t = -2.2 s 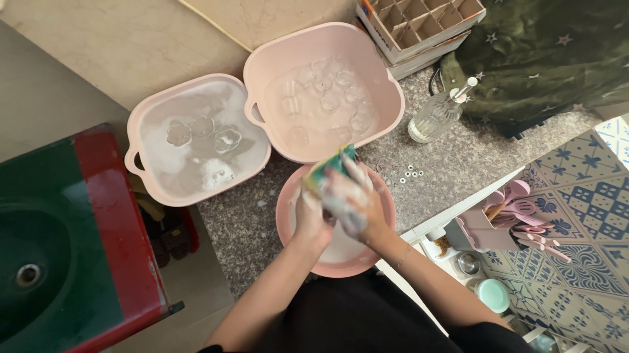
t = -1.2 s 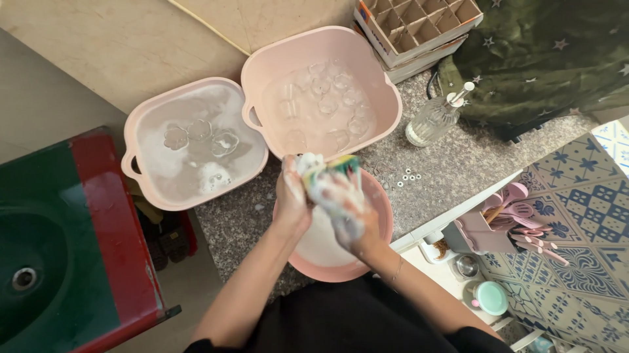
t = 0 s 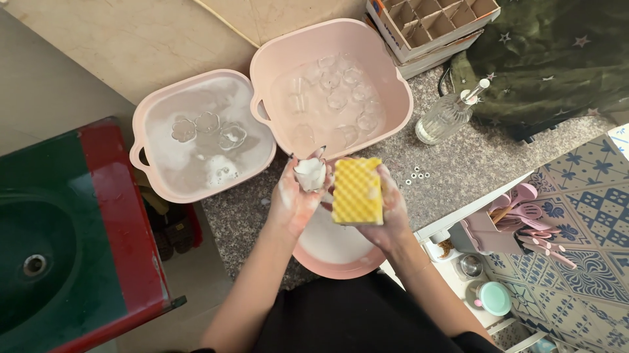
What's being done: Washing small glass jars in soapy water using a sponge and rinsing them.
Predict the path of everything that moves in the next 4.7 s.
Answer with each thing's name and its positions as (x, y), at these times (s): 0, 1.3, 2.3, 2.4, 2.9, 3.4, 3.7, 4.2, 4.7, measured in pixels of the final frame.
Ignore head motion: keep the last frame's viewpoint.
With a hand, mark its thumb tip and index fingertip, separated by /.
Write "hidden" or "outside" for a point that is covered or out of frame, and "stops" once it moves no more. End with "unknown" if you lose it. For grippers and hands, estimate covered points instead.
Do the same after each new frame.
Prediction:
yellow and green sponge: (357, 191) (366, 188) (333, 186) (333, 187) (340, 183) (339, 191) (343, 194) (351, 190) (356, 189)
small glass jar: (311, 175) (316, 182) (319, 193) (317, 195) (328, 193) (322, 188) (327, 188) (335, 189) (341, 184)
left hand: (292, 158)/(320, 154) (294, 163)/(315, 152) (298, 168)/(318, 166) (298, 168)/(320, 167) (313, 177)/(326, 169) (288, 150)/(292, 145) (307, 157)/(301, 147) (311, 150)/(306, 141) (323, 156)/(324, 146)
right hand: (379, 166)/(348, 160) (381, 175)/(372, 148) (323, 198)/(331, 171) (327, 184)/(337, 165) (336, 186)/(340, 168) (346, 178)/(335, 167) (353, 180)/(335, 168) (358, 174)/(338, 169) (365, 166)/(342, 167)

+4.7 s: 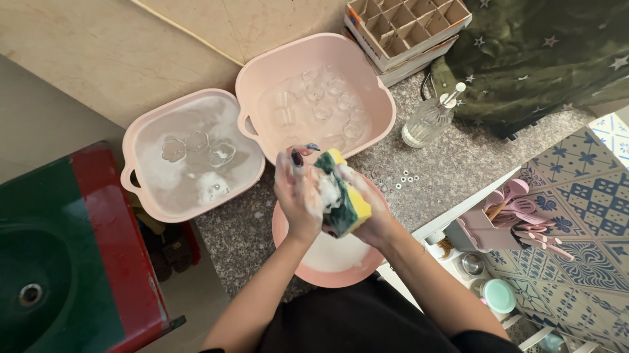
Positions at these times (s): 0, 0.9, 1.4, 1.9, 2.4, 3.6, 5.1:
yellow and green sponge: (342, 194) (336, 189) (338, 186) (346, 189) (343, 191) (340, 187) (352, 202)
small glass jar: (325, 190) (319, 183) (319, 176) (322, 176) (325, 187) (323, 191) (206, 170)
left hand: (305, 164)/(306, 154) (297, 154)/(308, 148) (316, 156)/(317, 154) (324, 157)/(318, 146) (302, 159)/(313, 153) (292, 167)/(304, 189) (302, 136)/(300, 136)
right hand: (348, 171)/(327, 173) (340, 174)/(331, 159) (335, 178)/(339, 150) (344, 178)/(344, 153) (349, 184)/(344, 164) (339, 175)/(328, 156) (344, 201)/(353, 168)

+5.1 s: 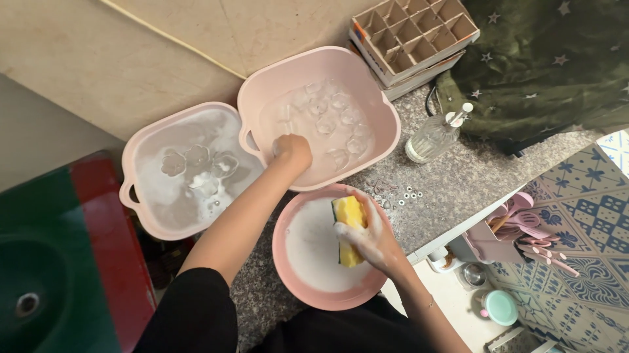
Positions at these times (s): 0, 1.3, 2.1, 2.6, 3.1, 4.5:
yellow and green sponge: (348, 228) (358, 217) (327, 241) (320, 239) (313, 222) hidden
small glass jar: (283, 147) (299, 177) (310, 224) (304, 221) hidden hidden
left hand: (301, 153)/(299, 152) (286, 152)/(303, 157) (303, 219)/(309, 202) (286, 195)/(311, 198) (292, 212)/(316, 208) (300, 213)/(305, 197)
right hand: (340, 228)/(350, 191) (354, 214)/(366, 188) (318, 234)/(312, 232) (306, 238)/(309, 227) (319, 224)/(321, 206) (315, 213)/(318, 202)

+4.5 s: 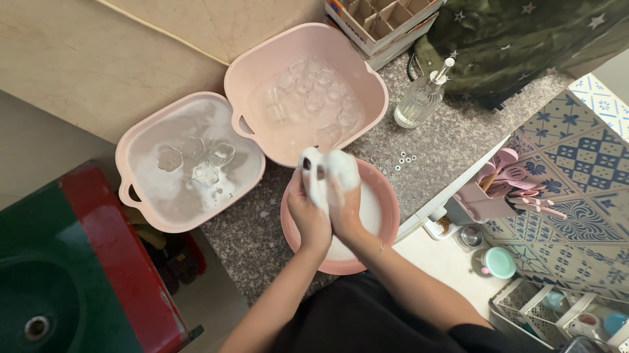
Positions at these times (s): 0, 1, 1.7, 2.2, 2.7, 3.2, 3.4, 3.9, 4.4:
yellow and green sponge: hidden (318, 169) (322, 162) (319, 168) (329, 173) (340, 161) (343, 170) (317, 166) (326, 170)
small glass jar: hidden hidden hidden hidden (310, 170) (322, 168) (324, 173) hidden hidden
left hand: (311, 172)/(312, 158) (318, 179)/(314, 167) (323, 170)/(318, 166) (286, 155)/(307, 133) (283, 144)/(287, 117) (307, 148)/(313, 124) (298, 157)/(300, 137) (304, 159)/(296, 134) (285, 163)/(305, 143)
right hand: (323, 173)/(324, 164) (323, 181)/(310, 168) (324, 170)/(320, 144) (313, 180)/(311, 150) (333, 165)/(328, 142) (335, 159)/(334, 142) (326, 176)/(337, 156) (321, 164)/(319, 125) (327, 169)/(321, 159)

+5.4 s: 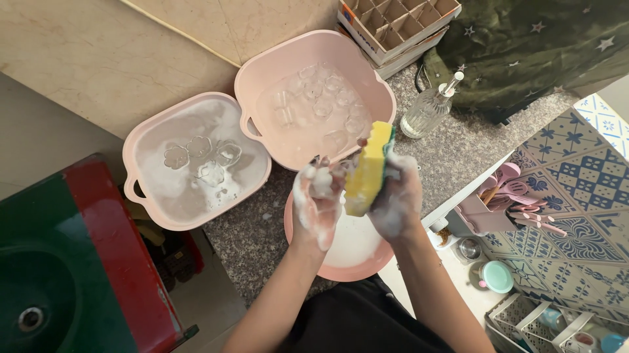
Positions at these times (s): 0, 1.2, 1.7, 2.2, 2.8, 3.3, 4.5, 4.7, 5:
yellow and green sponge: (370, 169) (335, 193) (338, 186) (365, 195) (335, 193) (323, 192) (332, 220) (352, 193) (325, 202)
small glass jar: (325, 179) hidden (323, 184) (319, 192) (316, 189) hidden (311, 194) (304, 192) (304, 195)
left hand: (312, 167)/(324, 160) (324, 183)/(334, 174) (305, 171)/(329, 164) (302, 177)/(310, 172) (304, 175)/(319, 169) (307, 166)/(323, 161) (301, 176)/(313, 179) (289, 175)/(306, 183) (297, 174)/(310, 174)
right hand: (386, 155)/(364, 146) (334, 180)/(325, 177) (323, 179)/(329, 181) (389, 157)/(362, 170) (319, 196)/(327, 154) (315, 181)/(328, 139) (338, 232)/(328, 202) (346, 214)/(345, 178) (321, 226)/(326, 194)

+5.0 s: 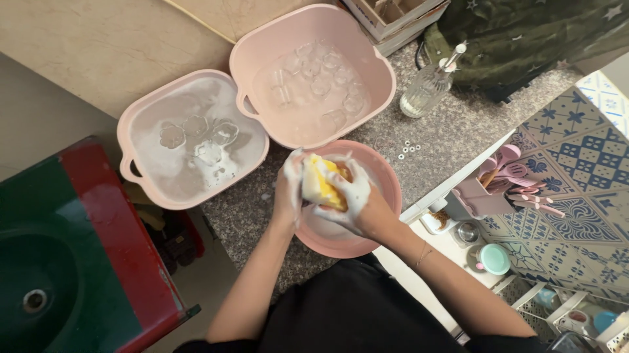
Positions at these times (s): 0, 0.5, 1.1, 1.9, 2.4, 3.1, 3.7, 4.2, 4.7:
yellow and green sponge: (324, 182) (334, 185) (337, 184) (337, 187) (343, 197) (348, 186) (345, 188) (345, 201) (347, 196)
small glass jar: (303, 176) (316, 175) (321, 172) (325, 169) (325, 175) (327, 168) (331, 168) (329, 172) (324, 174)
left hand: (295, 155)/(310, 154) (319, 162)/(320, 156) (320, 160)/(315, 150) (321, 152)/(322, 151) (324, 164)/(315, 144) (327, 153)/(323, 145) (341, 155)/(345, 162) (352, 181)/(342, 161) (318, 158)/(329, 160)
right hand: (320, 208)/(325, 175) (328, 199)/(331, 188) (335, 189)/(333, 176) (334, 198)/(331, 183) (341, 188)/(330, 181) (338, 189)/(332, 160) (335, 191)/(334, 166) (352, 184)/(336, 177) (339, 194)/(336, 162)

